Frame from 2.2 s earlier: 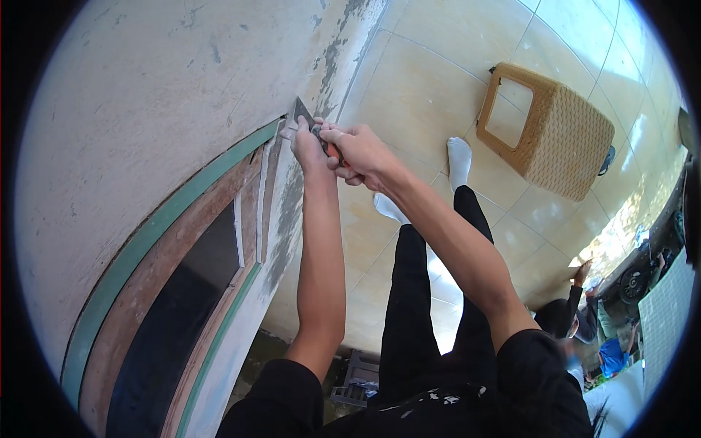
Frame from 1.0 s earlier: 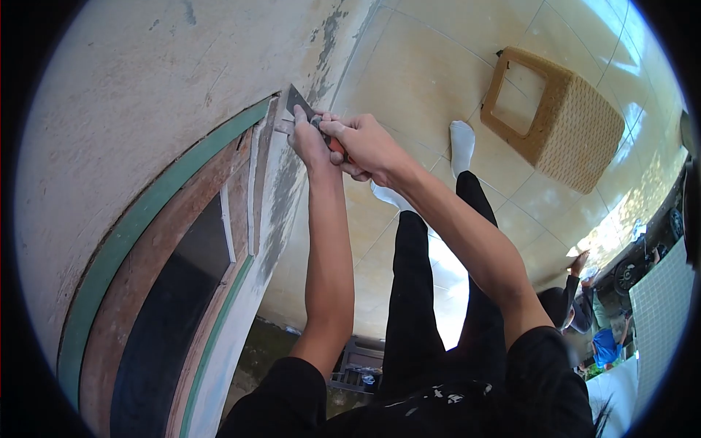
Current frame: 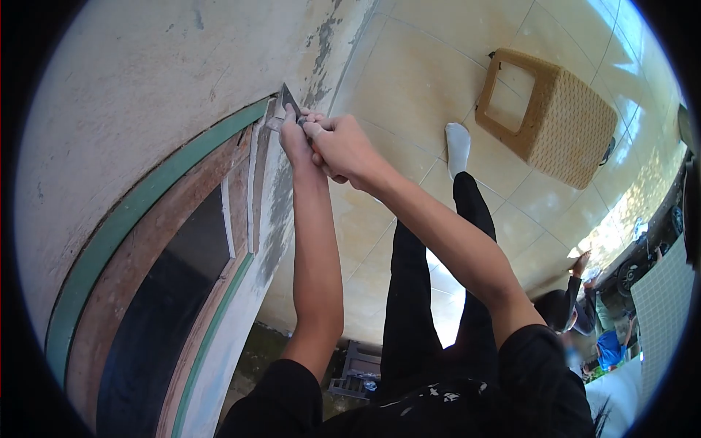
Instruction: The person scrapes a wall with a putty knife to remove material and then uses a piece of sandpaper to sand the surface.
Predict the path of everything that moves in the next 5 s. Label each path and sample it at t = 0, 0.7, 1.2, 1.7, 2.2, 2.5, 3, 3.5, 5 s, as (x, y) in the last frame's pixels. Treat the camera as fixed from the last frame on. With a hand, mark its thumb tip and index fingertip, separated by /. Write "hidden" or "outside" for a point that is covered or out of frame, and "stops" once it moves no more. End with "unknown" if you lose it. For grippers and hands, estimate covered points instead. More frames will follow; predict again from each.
putty knife with black and orange handle: (301, 118) (324, 91) (331, 81) (329, 79) (328, 82) (329, 79) (326, 87) (314, 95) (293, 179)
small folded piece of sandpaper: (275, 122) (291, 99) (297, 88) (299, 89) (294, 94) (296, 89) (298, 93) (287, 98) (277, 182)
left hand: (286, 105)/(301, 112) (300, 71)/(318, 80) (310, 63)/(325, 74) (312, 64)/(324, 72) (310, 65)/(321, 73) (312, 64)/(322, 72) (311, 72)/(319, 79) (296, 79)/(316, 86) (281, 169)/(293, 174)
right hand: (311, 118)/(316, 145) (334, 101)/(338, 93) (344, 92)/(346, 82) (341, 87)/(341, 79) (346, 93)/(345, 84) (338, 93)/(339, 87) (334, 97)/(335, 88) (325, 121)/(330, 112) (293, 190)/(303, 195)

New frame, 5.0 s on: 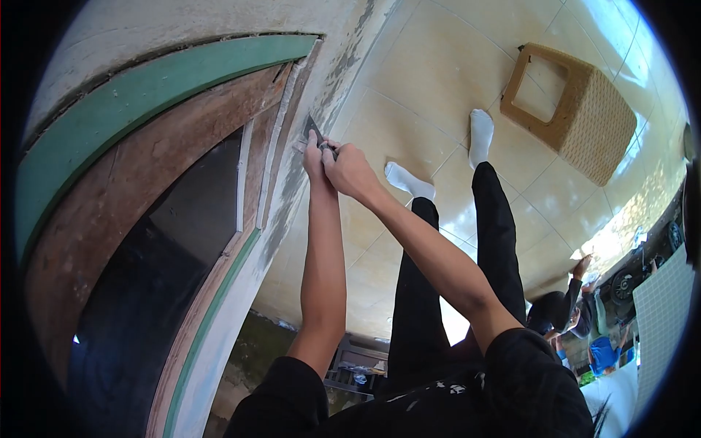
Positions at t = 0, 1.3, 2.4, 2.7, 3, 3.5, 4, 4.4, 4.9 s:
putty knife with black and orange handle: (322, 141) (357, 99) (359, 96) (362, 61) (356, 56) (365, 37) (376, 40) (386, 22) (380, 10)
small folded piece of sandpaper: (300, 146) (346, 85) hidden hidden hidden hidden hidden hidden hidden
left hand: (306, 131)/(320, 138) (337, 84)/(356, 94) (343, 82)/(358, 99) (363, 55)/(369, 59) (364, 56)/(364, 52) (369, 37)/(369, 44) (379, 41)/(382, 48) (394, 24)/(399, 34) (387, 20)/(392, 30)
right hand: (327, 150)/(334, 160) (372, 106)/(369, 95) (374, 105)/(368, 101) (390, 87)/(385, 79) (384, 84)/(378, 81) (387, 64)/(382, 62) (417, 59)/(411, 52) (406, 40)/(397, 40) (406, 37)/(395, 35)

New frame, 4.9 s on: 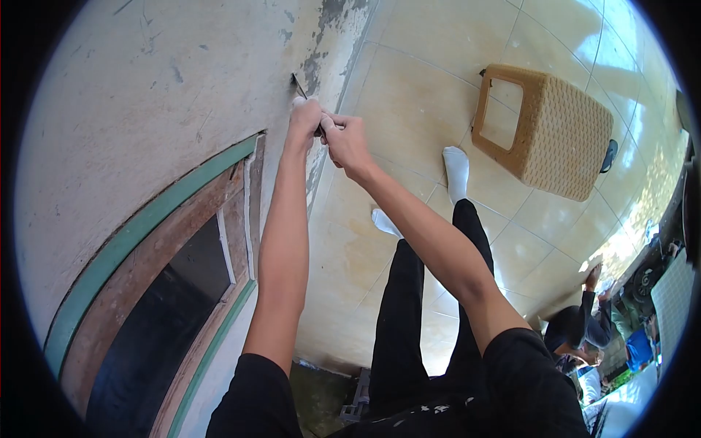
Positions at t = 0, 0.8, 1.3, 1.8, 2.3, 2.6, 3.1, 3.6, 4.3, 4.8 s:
putty knife with black and orange handle: (303, 95) (304, 90) (292, 123) (292, 98) (306, 74) (292, 94) (304, 54) (318, 53) (293, 81) (299, 62)
left hand: (314, 100)/(323, 107) (315, 96)/(322, 101) (297, 120)/(302, 131) (300, 97)/(300, 101) (314, 78)/(315, 81) (300, 93)/(301, 99) (314, 64)/(313, 67) (333, 61)/(338, 61) (279, 75)/(296, 60) (289, 56)/(297, 50)
right hand: (324, 120)/(319, 116) (327, 110)/(320, 116) (308, 160)/(307, 150) (306, 134)/(306, 122) (323, 101)/(325, 93) (312, 125)/(312, 120) (318, 82)/(316, 85) (340, 74)/(340, 75) (304, 108)/(313, 104) (312, 59)/(319, 59)

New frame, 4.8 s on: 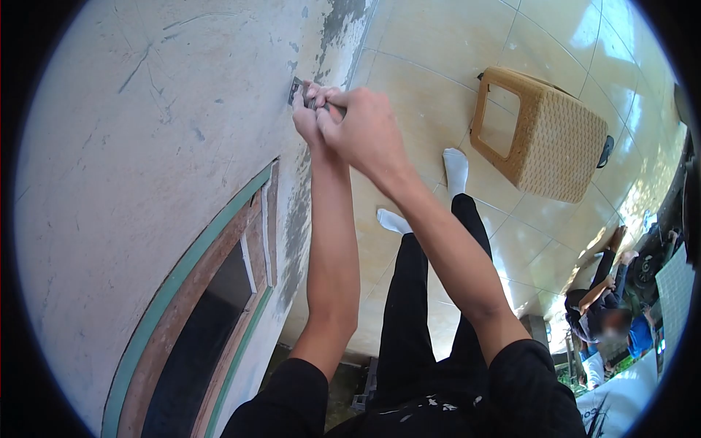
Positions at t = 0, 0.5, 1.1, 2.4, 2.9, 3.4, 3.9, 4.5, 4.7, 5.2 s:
putty knife with black and orange handle: (310, 101) (326, 100) (386, 164) (310, 88) (337, 75) (321, 105) (340, 112) (330, 150) (323, 149) (315, 152)
left hand: (297, 88)/(305, 82) (317, 84)/(333, 84) (350, 182)/(376, 196) (298, 70)/(301, 58) (319, 63)/(328, 54) (301, 84)/(310, 73) (312, 118)/(336, 133) (330, 130)/(334, 140) (303, 134)/(323, 142) (306, 138)/(315, 144)
right hand: (327, 109)/(332, 104) (331, 118)/(338, 119) (403, 183)/(408, 166) (310, 90)/(316, 85) (337, 76)/(346, 72) (325, 110)/(336, 111) (347, 137)/(355, 125) (336, 160)/(334, 145) (331, 160)/(326, 153) (321, 160)/(316, 173)

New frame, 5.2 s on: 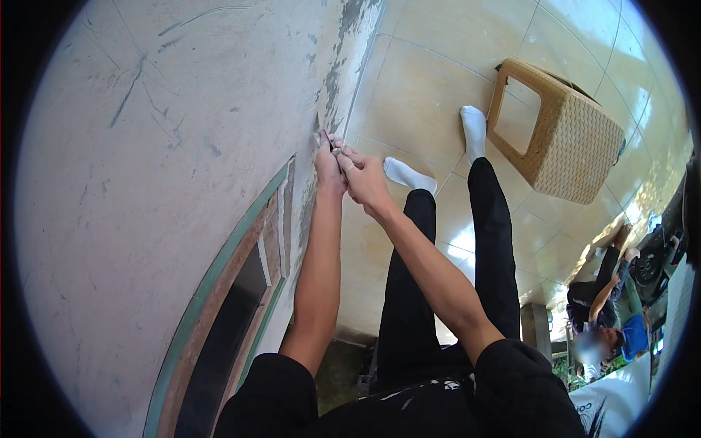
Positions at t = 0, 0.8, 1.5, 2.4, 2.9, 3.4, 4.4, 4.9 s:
putty knife with black and orange handle: (333, 149) (329, 154) (334, 152) (339, 134) (339, 133) (334, 152) (324, 170) (339, 147)
small folded piece of sandpaper: hidden (313, 150) (317, 146) (320, 126) (321, 129) (315, 144) (300, 161) (314, 149)
left hand: (322, 133)/(332, 139) (315, 143)/(328, 148) (321, 136)/(333, 141) (330, 122)/(338, 129) (330, 123)/(342, 128) (321, 137)/(329, 141) (307, 151)/(323, 158) (319, 140)/(333, 137)
right hand: (341, 159)/(336, 172) (348, 154)/(350, 175) (349, 150)/(350, 165) (349, 138)/(350, 159) (353, 139)/(348, 154) (349, 159)/(348, 161) (335, 182)/(333, 170) (351, 159)/(351, 157)

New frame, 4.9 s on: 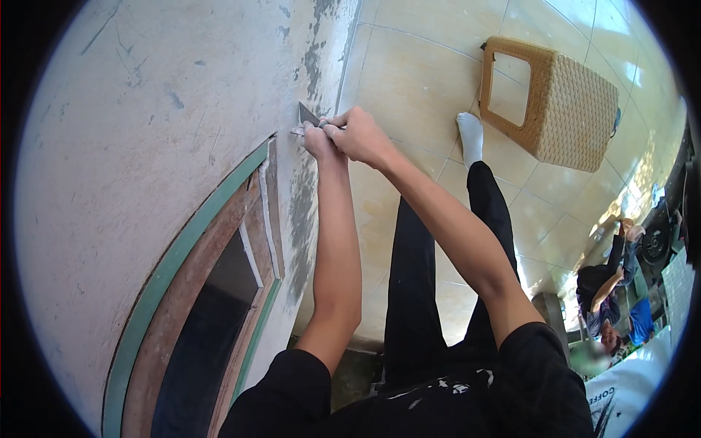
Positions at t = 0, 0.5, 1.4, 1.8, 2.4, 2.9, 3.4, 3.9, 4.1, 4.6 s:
putty knife with black and orange handle: (322, 124) (320, 127) (319, 147) (313, 145) (312, 152) (321, 125) (322, 133) (317, 132) (324, 121) (314, 133)
small folded piece of sandpaper: (298, 131) (298, 134) (294, 152) (289, 147) (287, 154) (298, 130) (298, 144) (290, 143) (297, 132) (283, 140)
left hand: (303, 122)/(317, 119) (304, 124)/(317, 126) (296, 140)/(310, 137) (292, 136)/(307, 138) (293, 144)/(307, 142) (302, 121)/(315, 122) (301, 133)/(316, 131) (296, 132)/(312, 128) (303, 122)/(315, 120) (291, 131)/(306, 128)
right hand: (334, 129)/(334, 130) (330, 135)/(329, 133) (328, 155)/(328, 146) (320, 157)/(320, 154) (318, 157)/(318, 151) (326, 130)/(328, 126) (330, 137)/(330, 134) (321, 133)/(322, 128) (329, 125)/(334, 125) (320, 133)/(320, 126)

